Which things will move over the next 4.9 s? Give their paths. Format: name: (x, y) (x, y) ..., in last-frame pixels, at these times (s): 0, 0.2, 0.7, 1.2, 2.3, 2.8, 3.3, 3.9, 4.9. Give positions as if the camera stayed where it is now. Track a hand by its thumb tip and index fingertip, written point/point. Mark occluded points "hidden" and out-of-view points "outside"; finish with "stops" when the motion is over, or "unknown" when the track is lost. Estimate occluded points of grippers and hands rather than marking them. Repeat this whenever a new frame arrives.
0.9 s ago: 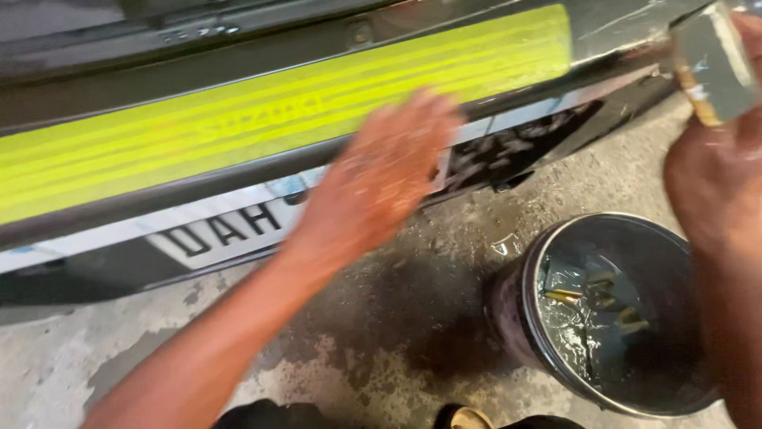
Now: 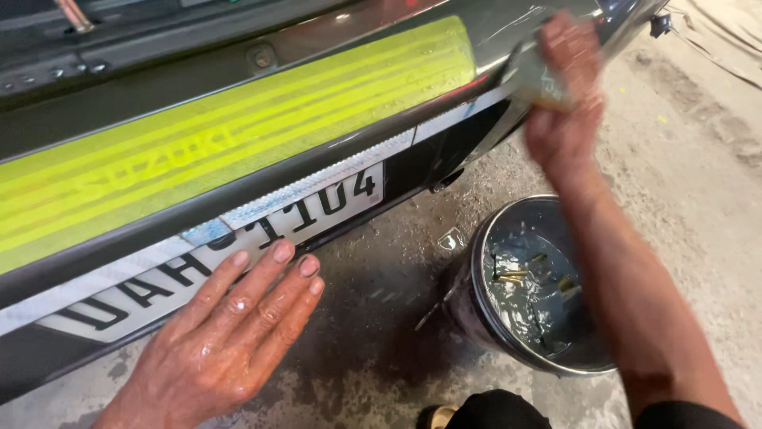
yellow sanding pad wrapped in dark sandpaper: (542, 72) (553, 44) (557, 14) (643, 38) (434, 165) (422, 180) (362, 252) (442, 259) (449, 189)
left hand: (273, 332)/(305, 293) (282, 315)/(303, 276) (225, 279)/(227, 232) (166, 273)/(124, 216) unknown
right hand: (548, 75)/(542, 38) (563, 65)/(572, 30) (581, 47)/(590, 24) (618, 54)/(636, 42) (464, 174)/(457, 141) (443, 201)/(441, 166) (372, 270)/(367, 253) (444, 256)/(438, 243) (439, 192)/(443, 185)

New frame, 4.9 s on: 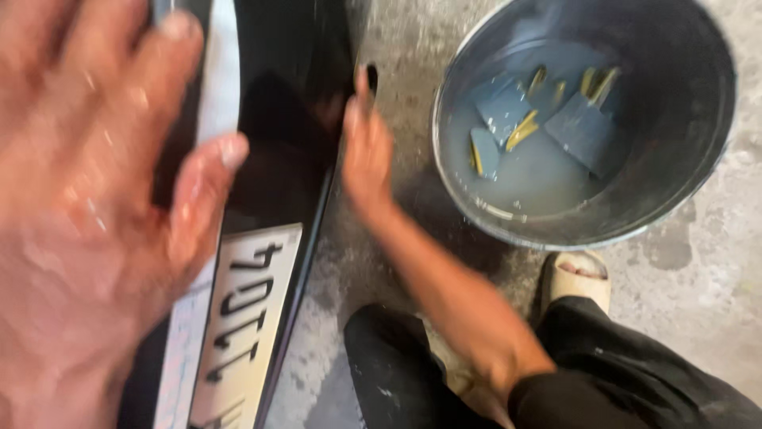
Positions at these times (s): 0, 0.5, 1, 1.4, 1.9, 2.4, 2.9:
yellow sanding pad wrapped in dark sandpaper: (364, 86) (375, 75) (295, 193) (244, 236) (276, 195) (279, 195) (265, 158)
folded blue-grey sandpaper piece: (502, 111) (502, 111) (502, 111) (502, 111) (502, 111) (546, 94) (492, 85)
left hand: (210, 158)/(173, 77) (188, 180)/(136, 98) (217, 207)/(222, 182) (268, 209)/(267, 124) (291, 198)/(299, 163) (287, 192)/(283, 177) (231, 167)/(249, 141)
right hand: (354, 107)/(357, 82) (377, 72)/(372, 68) (314, 185)/(295, 153) (300, 255)/(284, 203) (503, 108)/(516, 64) (546, 100)/(552, 48) (498, 115)/(485, 90)

